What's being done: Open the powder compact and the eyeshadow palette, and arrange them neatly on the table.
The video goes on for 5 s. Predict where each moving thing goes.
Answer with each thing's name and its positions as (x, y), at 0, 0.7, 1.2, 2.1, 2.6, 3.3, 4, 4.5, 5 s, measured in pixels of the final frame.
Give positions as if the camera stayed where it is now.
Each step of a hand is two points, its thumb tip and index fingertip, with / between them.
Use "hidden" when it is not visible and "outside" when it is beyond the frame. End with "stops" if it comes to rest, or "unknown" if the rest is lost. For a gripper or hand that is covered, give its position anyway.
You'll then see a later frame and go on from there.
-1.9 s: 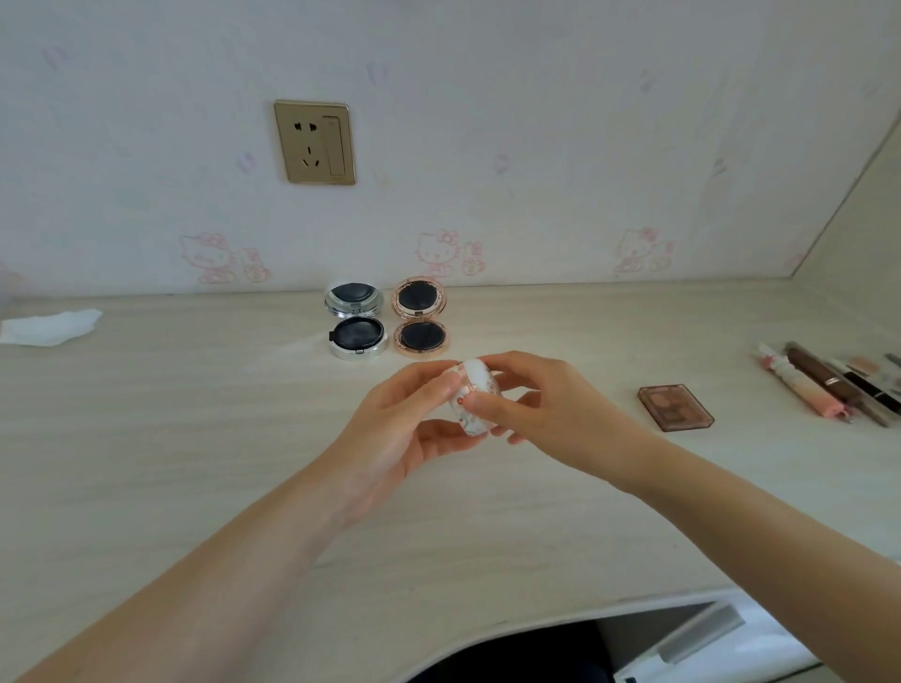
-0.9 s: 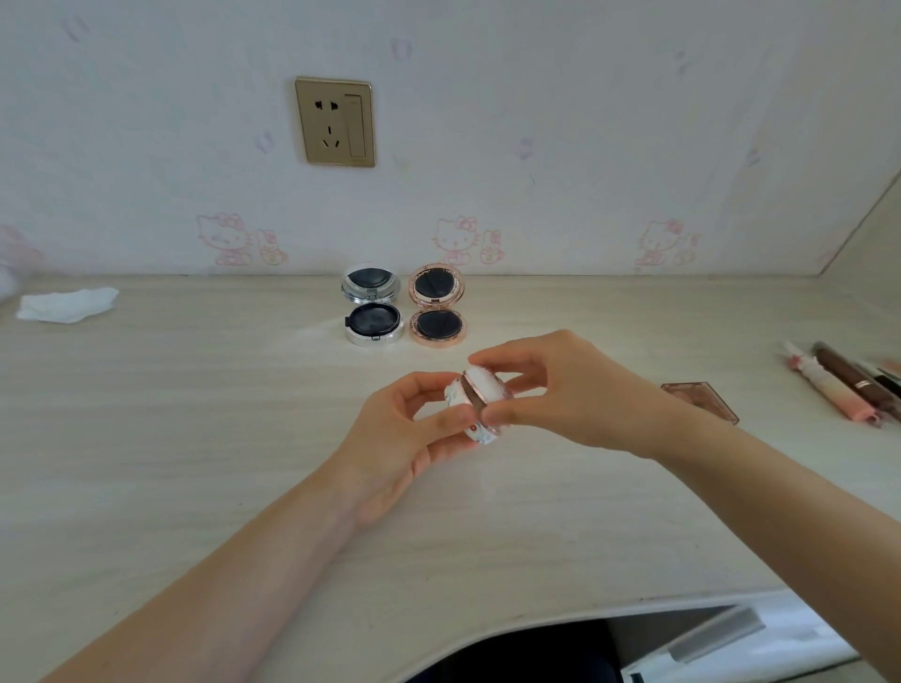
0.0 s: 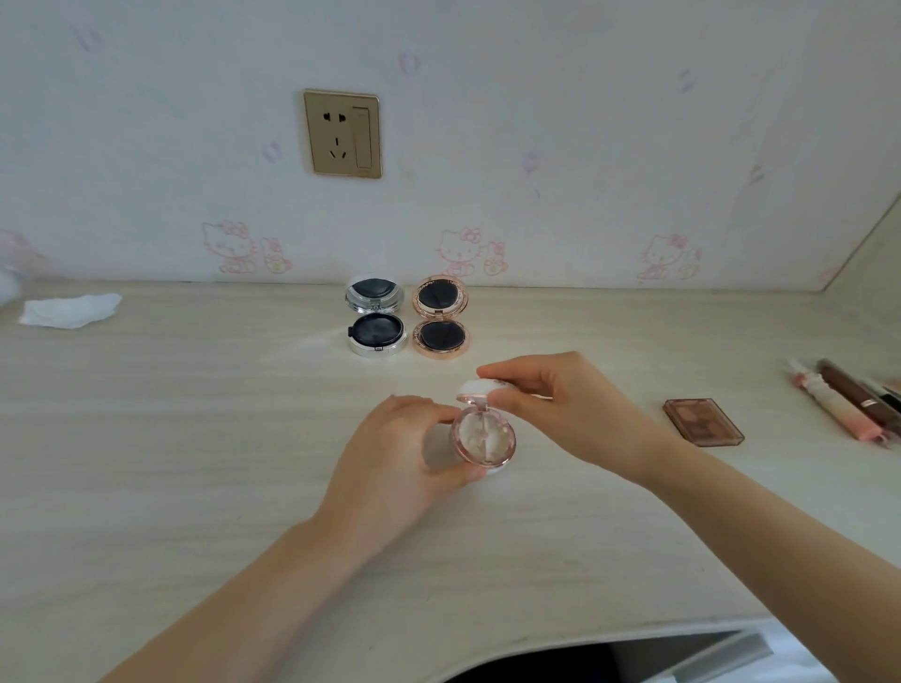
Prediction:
small white and pink round powder compact: (483, 430) (485, 442) (483, 435) (483, 432) (485, 427) (524, 364) (506, 324) stops
left hand: (494, 471)/(477, 418) (491, 481)/(478, 427) (489, 481)/(478, 431) (485, 474)/(466, 422) (492, 468)/(474, 417) (509, 429)/(516, 391) (516, 384)/(509, 340) (513, 380)/(507, 341) (534, 391)/(533, 342)
right hand: (490, 392)/(475, 370) (482, 415)/(472, 392) (483, 375)/(470, 379) (498, 374)/(486, 356) (486, 460)/(506, 391) (526, 391)/(544, 343) (513, 348)/(516, 321) (516, 346)/(515, 331) (555, 359)/(565, 322)

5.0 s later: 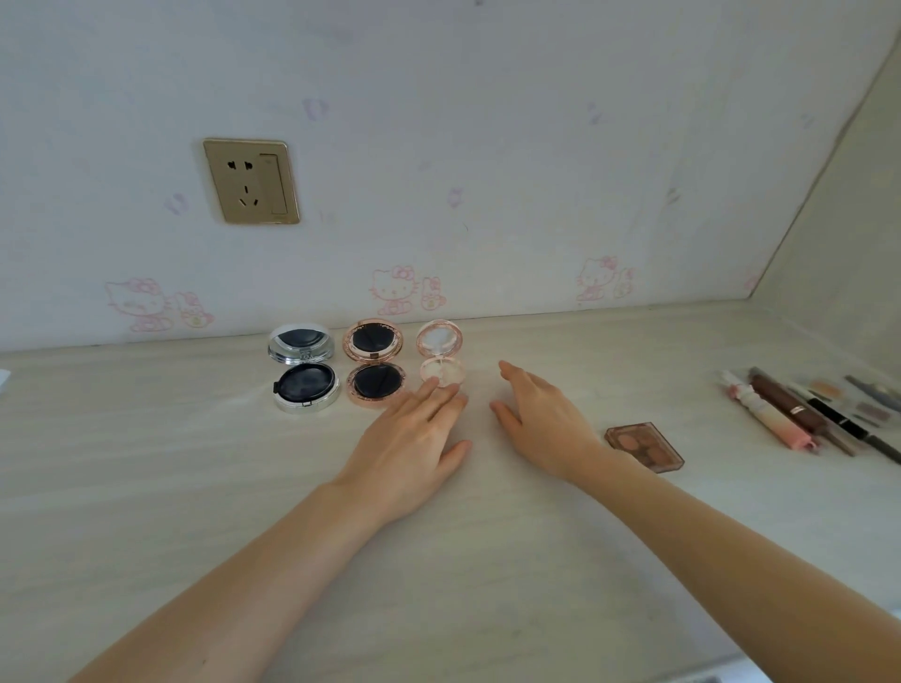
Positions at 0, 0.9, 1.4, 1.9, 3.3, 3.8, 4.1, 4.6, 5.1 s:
brown four-color eyeshadow palette: (645, 446) (645, 447) (609, 426) (487, 426) (345, 475) (348, 469) (342, 465) (341, 461) (318, 499)
left hand: (471, 436)/(468, 382) (638, 461)/(616, 416) (595, 429)/(585, 393) (462, 404)/(481, 402) (317, 440)/(373, 460) (314, 441)/(372, 460) (310, 443)/(362, 453) (293, 450)/(313, 446) (272, 556)/(285, 523)
right hand: (494, 396)/(503, 356) (662, 467)/(645, 417) (615, 444)/(610, 398) (487, 452)/(483, 392) (380, 424)/(360, 420) (384, 396)/(366, 410) (363, 408)/(333, 404) (362, 399)/(334, 396) (331, 441)/(308, 442)

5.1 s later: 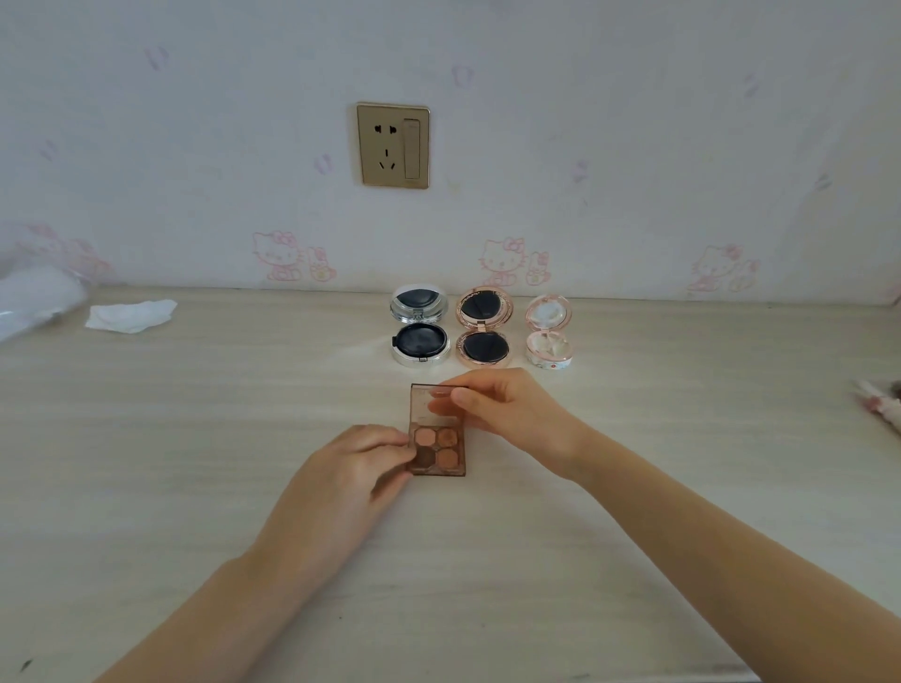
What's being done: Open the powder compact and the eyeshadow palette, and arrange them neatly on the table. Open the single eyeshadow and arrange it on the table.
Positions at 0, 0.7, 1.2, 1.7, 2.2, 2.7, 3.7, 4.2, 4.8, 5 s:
brown four-color eyeshadow palette: (438, 445) (434, 442) (437, 442) (420, 401) (417, 388) stops
left hand: (400, 486)/(414, 459) (398, 483)/(409, 465) (404, 481)/(417, 460) (388, 421)/(402, 407) (384, 410)/(396, 396) (400, 411)/(416, 382) (887, 456)/(889, 454) outside outside outside
right hand: (456, 393)/(434, 391) (457, 394)/(440, 378) (460, 469)/(454, 433) (443, 416)/(439, 400) (442, 403)/(436, 390) (473, 407)/(468, 374) outside outside outside outside

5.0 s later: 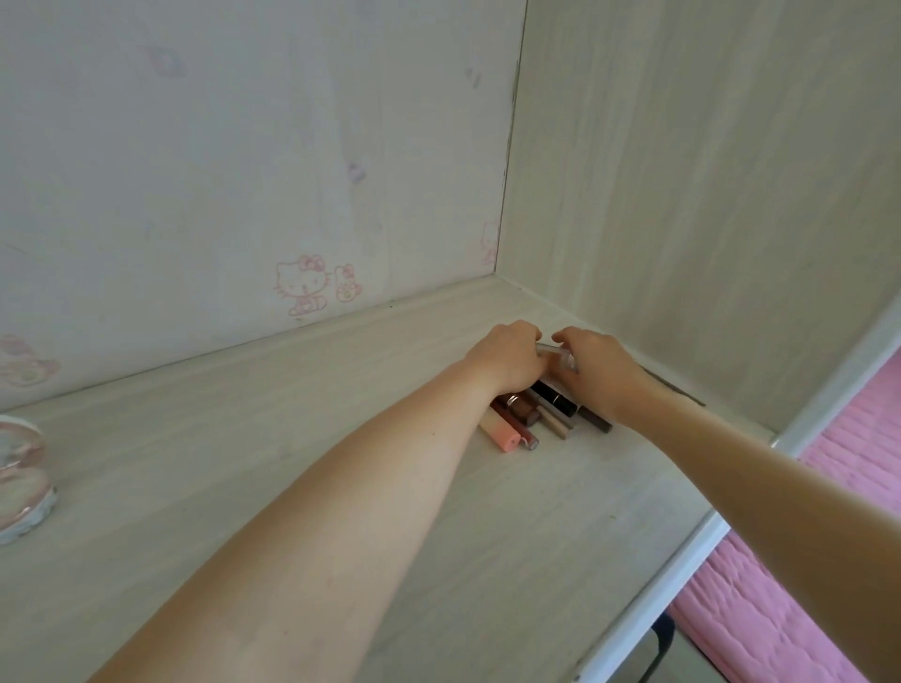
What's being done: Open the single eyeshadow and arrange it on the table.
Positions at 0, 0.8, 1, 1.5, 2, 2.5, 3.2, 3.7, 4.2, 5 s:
orange single eyeshadow in clear case: (553, 349) (437, 369) (358, 417) (85, 637) outside outside outside outside outside outside
left hand: (546, 353)/(534, 335) (420, 352)/(445, 362) (334, 402)/(373, 411) (24, 638)/(136, 613) outside outside outside outside outside outside
right hand: (550, 357)/(555, 331) (447, 391)/(449, 334) (365, 449)/(369, 381) outside/(83, 592) outside outside outside outside outside outside

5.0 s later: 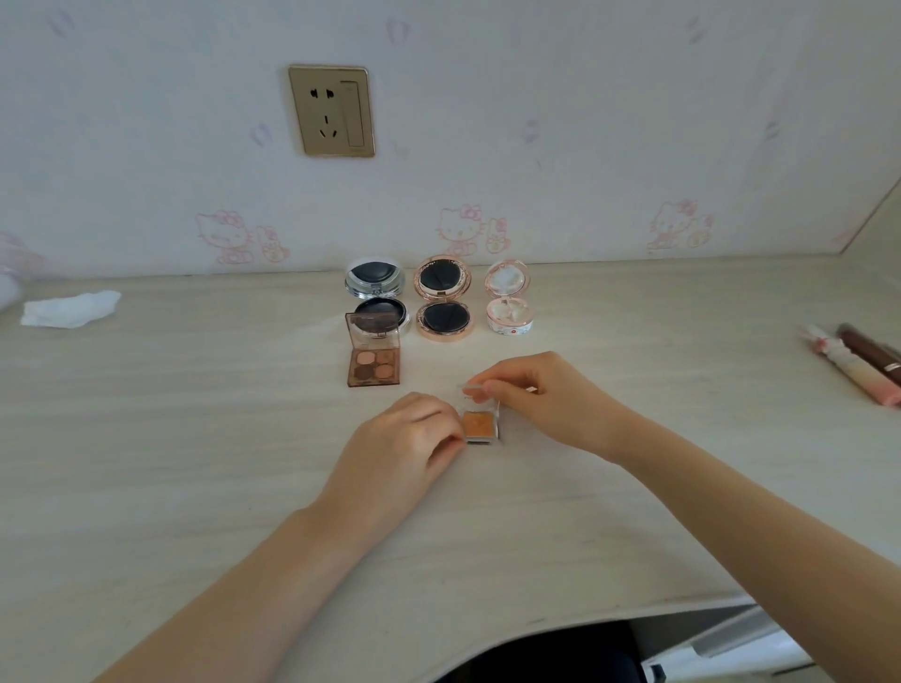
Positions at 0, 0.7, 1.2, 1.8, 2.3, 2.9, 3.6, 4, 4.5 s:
orange single eyeshadow in clear case: (479, 424) (479, 424) (466, 398) (454, 366) stops
left hand: (461, 442)/(459, 441) (460, 444)/(460, 439) (450, 413)/(447, 413) (439, 378)/(433, 383) (510, 408)/(520, 395) (823, 420)/(831, 412) outside outside outside
right hand: (484, 382)/(464, 388) (509, 410)/(504, 368) (480, 404)/(486, 351) (472, 366)/(476, 332) (553, 389)/(549, 346) outside outside outside outside

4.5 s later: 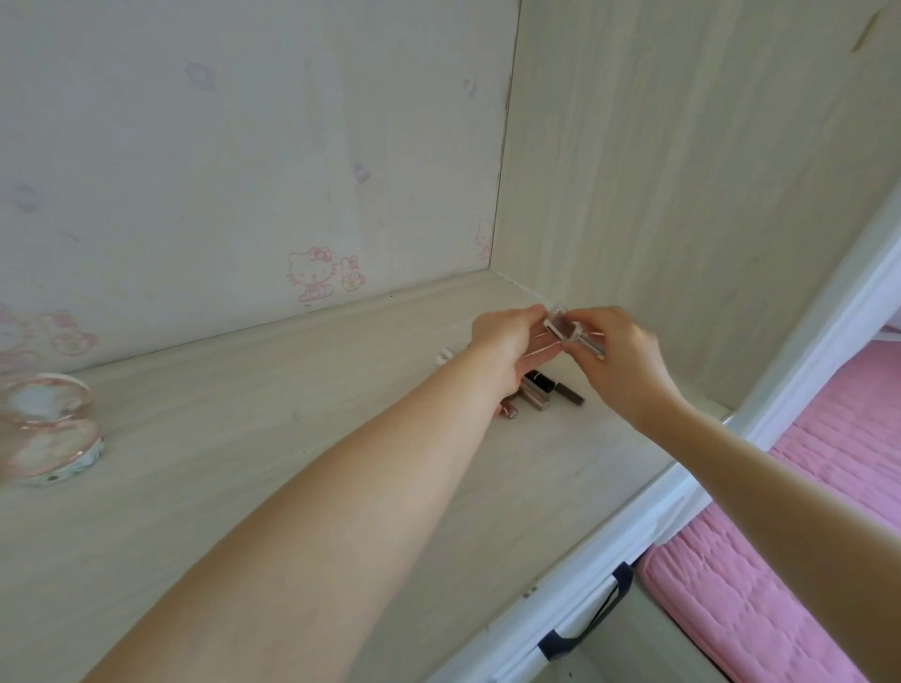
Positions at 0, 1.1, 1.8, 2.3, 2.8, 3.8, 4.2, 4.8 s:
mauve single eyeshadow in clear case: (562, 327) (96, 545) outside outside outside outside outside (9, 581)
left hand: (545, 313)/(551, 317) (81, 526)/(150, 514) outside outside outside outside outside outside/(6, 579)
right hand: (566, 339)/(563, 316) (107, 565)/(107, 490) outside outside outside outside outside (54, 578)/(91, 548)

